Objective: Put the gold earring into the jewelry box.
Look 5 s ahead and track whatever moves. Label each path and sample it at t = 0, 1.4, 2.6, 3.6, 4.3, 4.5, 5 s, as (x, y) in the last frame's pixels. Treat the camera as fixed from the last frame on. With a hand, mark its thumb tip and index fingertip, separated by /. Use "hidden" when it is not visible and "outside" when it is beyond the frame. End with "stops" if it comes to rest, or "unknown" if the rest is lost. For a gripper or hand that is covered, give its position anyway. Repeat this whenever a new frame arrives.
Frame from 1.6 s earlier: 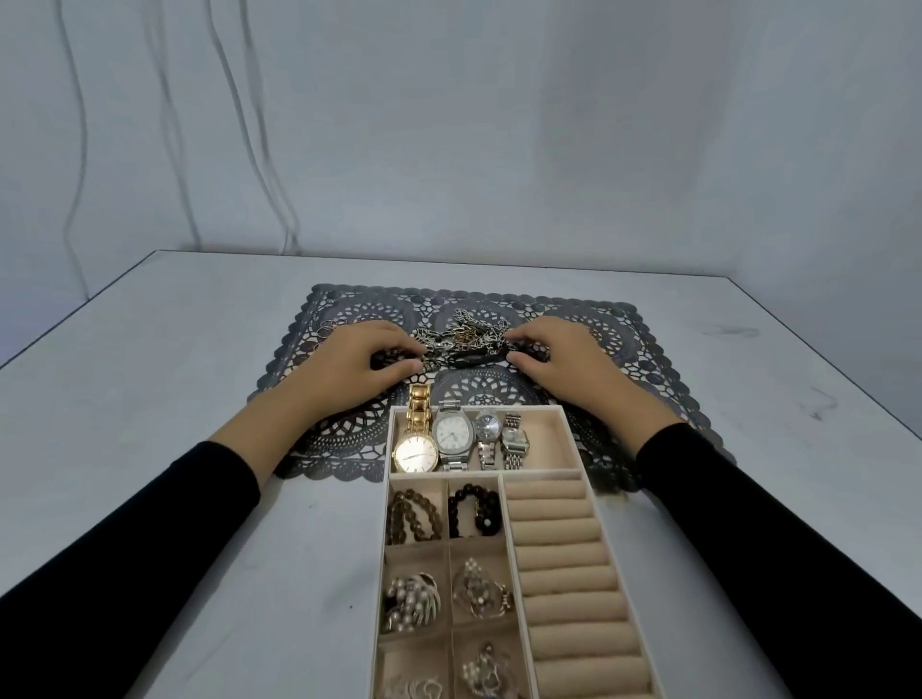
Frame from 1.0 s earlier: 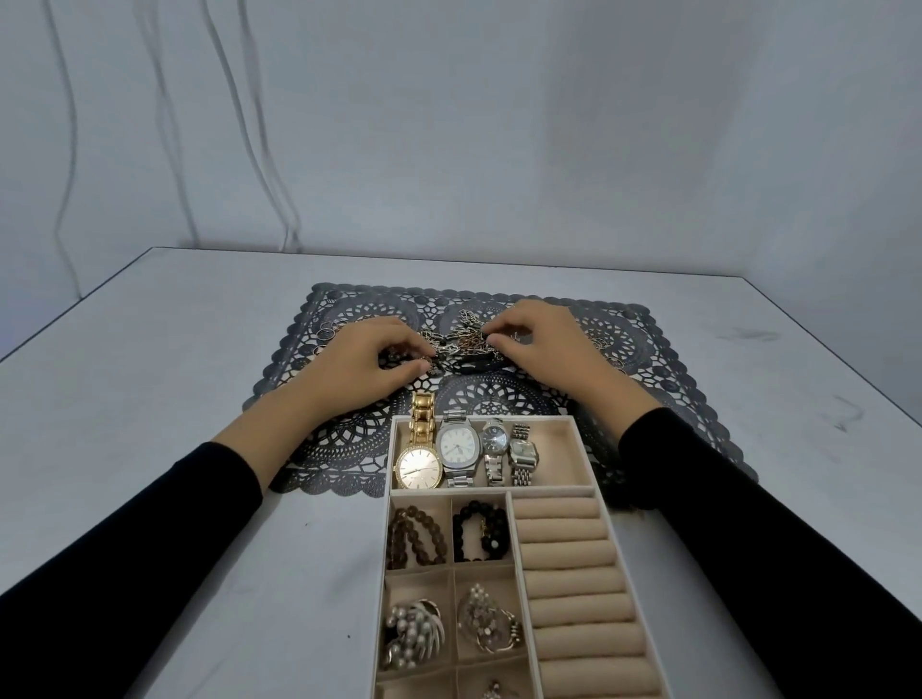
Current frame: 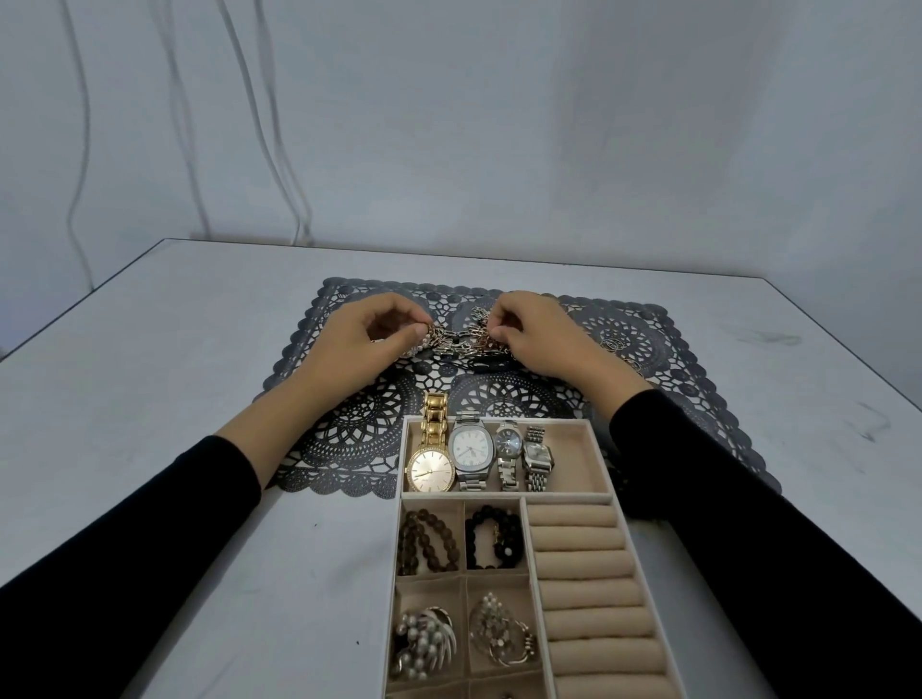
gold chain earring: (487, 333) (502, 289) (554, 454) (505, 621) (522, 652) (508, 647) (506, 650)
small gold earring: (431, 331) (418, 306) (396, 380) (394, 396) (403, 414) (405, 414) (410, 421)
left hand: (422, 330)/(428, 322) (411, 305)/(413, 295) (388, 387)/(388, 366) (387, 398)/(385, 377) (395, 409)/(393, 392) (398, 413)/(397, 396) (403, 423)/(403, 404)
right hand: (496, 328)/(491, 332) (529, 248)/(529, 245) (606, 336)/(603, 335) (515, 560)/(496, 536) (525, 607)/(511, 584) (499, 603)/(491, 581) (498, 618)/(487, 616)

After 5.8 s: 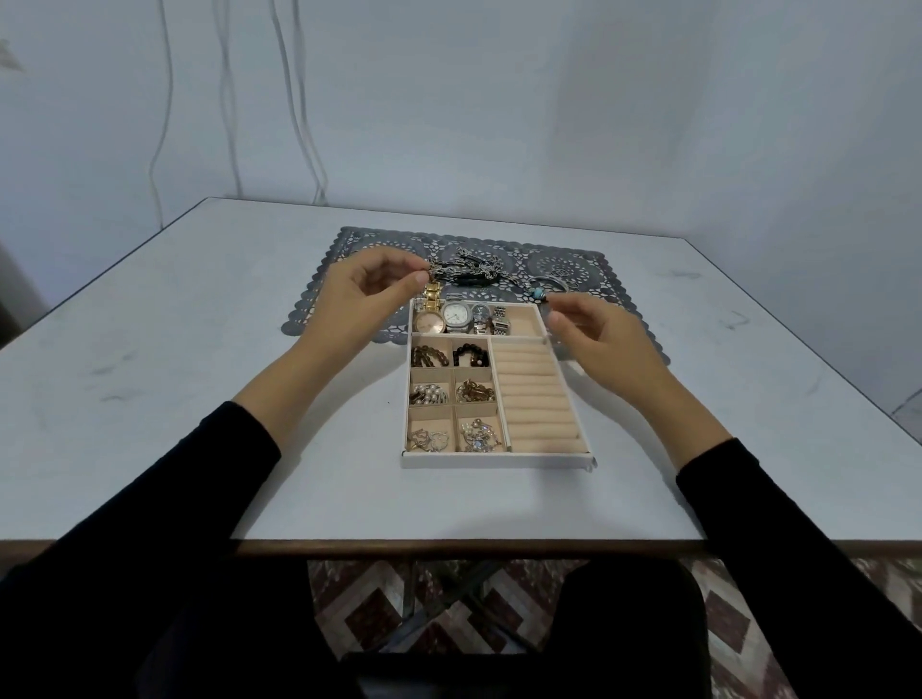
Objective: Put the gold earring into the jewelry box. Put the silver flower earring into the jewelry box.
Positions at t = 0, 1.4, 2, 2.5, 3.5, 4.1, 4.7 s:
small gold earring: (429, 278) (444, 418) (439, 434) (436, 438) stops
left hand: (425, 279)/(427, 267) (438, 413)/(452, 405) (439, 424)/(459, 430) (439, 427)/(461, 428) (385, 274)/(392, 261) (401, 264)/(407, 252) (409, 261)/(417, 253)
right hand: (552, 317)/(547, 298) (572, 349)/(569, 342) (572, 349)/(570, 340) (573, 350)/(568, 342) (541, 283)/(539, 267) (491, 271)/(492, 259) (440, 264)/(433, 256)

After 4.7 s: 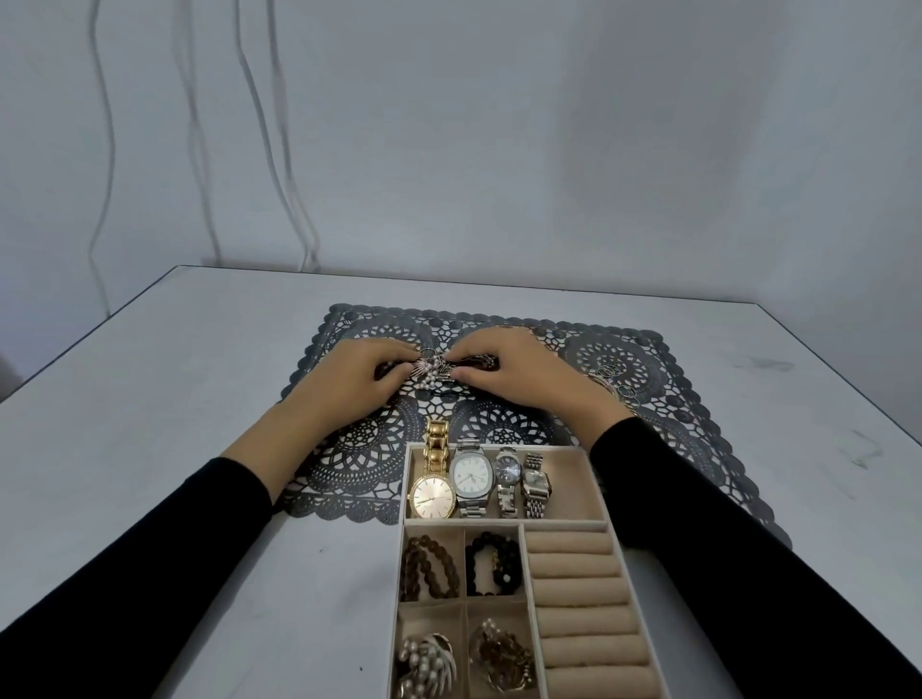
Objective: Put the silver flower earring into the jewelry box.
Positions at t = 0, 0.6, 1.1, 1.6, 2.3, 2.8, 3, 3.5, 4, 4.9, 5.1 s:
pearl and silver chain earring: hidden (431, 366) (444, 369) (458, 336) (481, 293) (499, 328) (500, 364) (503, 497) (493, 524) (491, 583) (487, 596)
silver fan-shaped flower earring: (424, 370) (416, 366) (413, 364) (412, 348) (415, 329) (416, 359) (417, 386) (407, 435) (410, 428) (422, 436) (426, 437)
left hand: (411, 365)/(421, 350) (410, 363)/(416, 352) (410, 361)/(416, 349) (405, 341)/(411, 333) (410, 318)/(405, 311) (408, 356)/(400, 344) (406, 384)/(399, 373) (389, 434)/(381, 422) (385, 433)/(380, 413) (400, 446)/(394, 427) (404, 449)/(398, 428)
right hand: (451, 372)/(442, 357) (442, 372)/(430, 368) (453, 373)/(446, 377) (463, 323)/(461, 322) (487, 271)/(487, 266) (507, 297)/(501, 289) (509, 332)/(499, 322) (509, 449)/(500, 438) (502, 484)/(492, 470) (505, 559)/(498, 546) (495, 578)/(482, 559)

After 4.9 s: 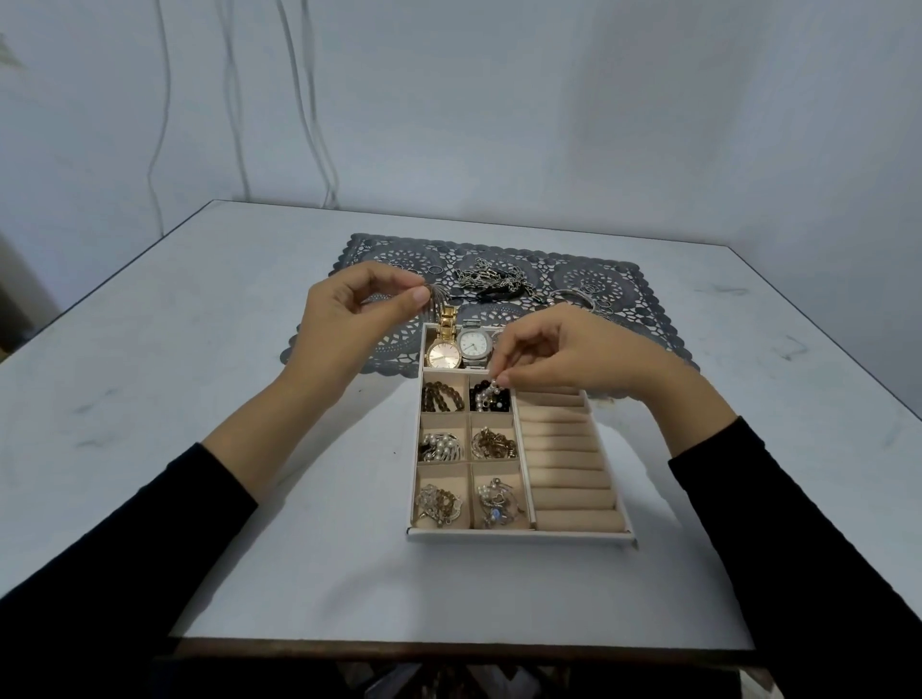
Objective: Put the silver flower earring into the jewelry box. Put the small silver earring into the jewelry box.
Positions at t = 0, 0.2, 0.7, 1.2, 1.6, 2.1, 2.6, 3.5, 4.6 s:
silver fan-shaped flower earring: (438, 303) (441, 305) (443, 311) (448, 319) (454, 339) (451, 387) (447, 394) stops
left hand: (424, 298)/(419, 284) (426, 301)/(422, 285) (434, 305)/(428, 290) (440, 312)/(437, 300) (445, 326)/(444, 316) (448, 373)/(455, 364) (451, 379)/(461, 373) (390, 304)/(397, 296) (404, 278)/(409, 275)
right hand: (498, 382)/(493, 375) (491, 392)/(482, 383) (487, 386)/(470, 380) (567, 324)/(557, 303) (591, 360)/(591, 338) (591, 364)/(590, 345) (590, 363)/(589, 344) (604, 338)/(601, 327) (508, 270)/(503, 261)

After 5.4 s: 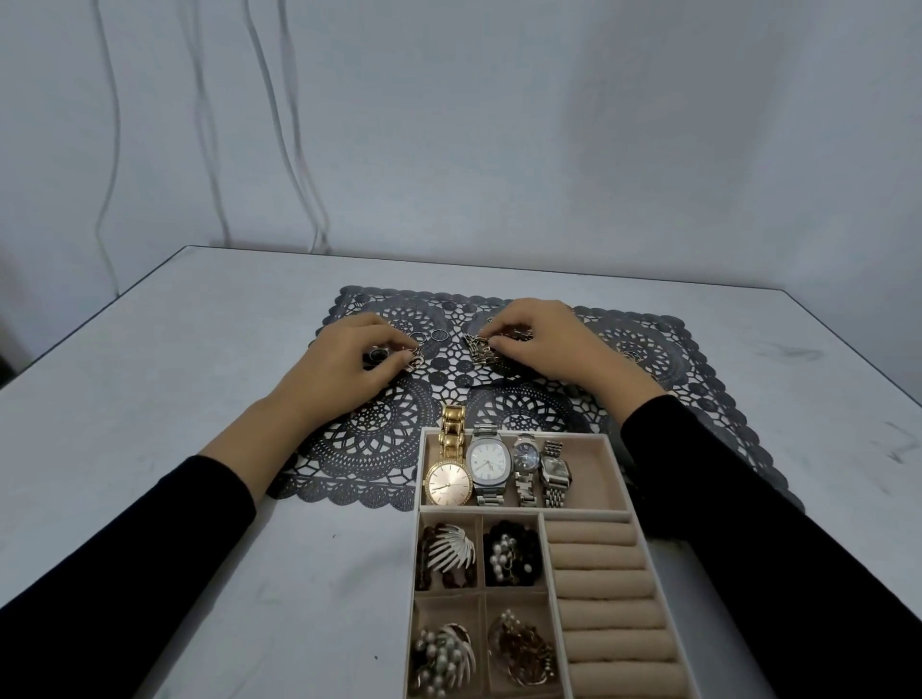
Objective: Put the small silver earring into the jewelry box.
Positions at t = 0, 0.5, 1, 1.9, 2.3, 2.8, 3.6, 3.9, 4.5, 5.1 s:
thin silver hoop earring: hidden hidden hidden (449, 342) (447, 341) (449, 336) (499, 302) (547, 319) (628, 433) (619, 541)
small silver hoop earring: (416, 355) (407, 350) (414, 349) (414, 350) (414, 349) (412, 342) (420, 317) (454, 340) (514, 403) (525, 416)
left hand: (410, 353)/(415, 344) (396, 346)/(402, 339) (411, 345)/(414, 334) (410, 350)/(410, 340) (412, 350)/(413, 340) (406, 341)/(411, 335) (415, 317)/(412, 313) (449, 343)/(445, 333) (503, 407)/(506, 393) (514, 417)/(517, 406)
right hand: (490, 339)/(479, 334) (455, 336)/(438, 329) (446, 336)/(436, 327) (447, 339)/(447, 335) (446, 338)/(445, 332) (449, 341)/(451, 328) (507, 312)/(508, 300) (562, 335)/(560, 316) (643, 454)/(637, 426) (631, 537)/(623, 518)

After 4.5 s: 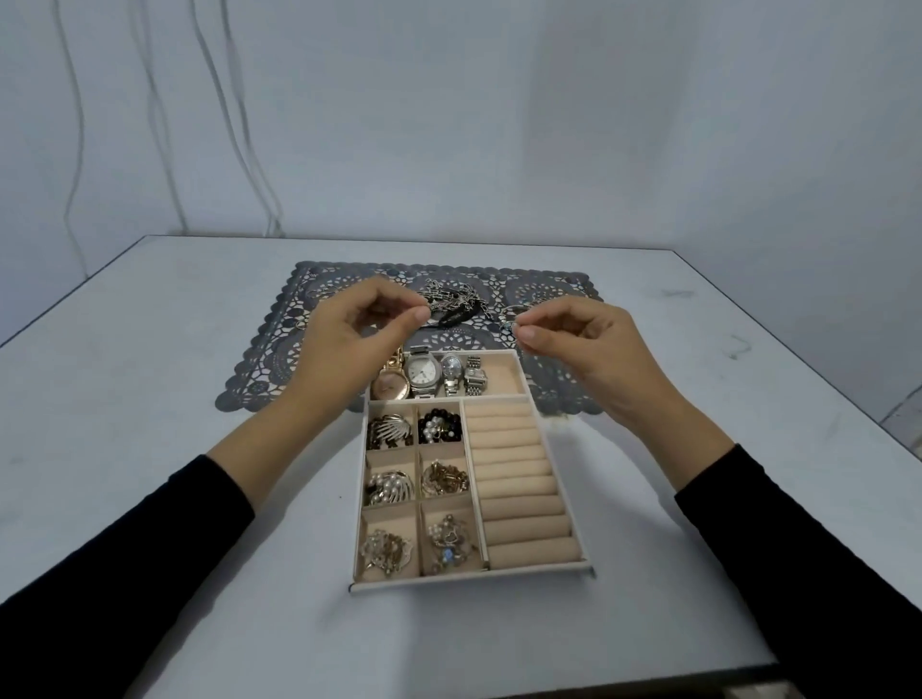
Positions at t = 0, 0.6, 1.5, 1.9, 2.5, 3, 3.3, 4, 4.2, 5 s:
thin silver hoop earring: (511, 324) (513, 405) (508, 413) (511, 413) stops
small silver hoop earring: (431, 311) (440, 320) (442, 323) (441, 323) (446, 327) (459, 339) (479, 371) (487, 414) stops
left hand: (424, 315)/(424, 304) (432, 322)/(432, 312) (434, 323)/(432, 314) (434, 323)/(433, 315) (438, 328)/(436, 318) (452, 340)/(452, 332) (474, 371)/(474, 363) (485, 409)/(486, 403) stops
right hand: (523, 339)/(519, 321) (522, 401)/(517, 390) (515, 405)/(504, 399) (518, 403)/(506, 401) (513, 410)/(505, 405) (560, 365)/(555, 345) (554, 379)/(551, 360) stops

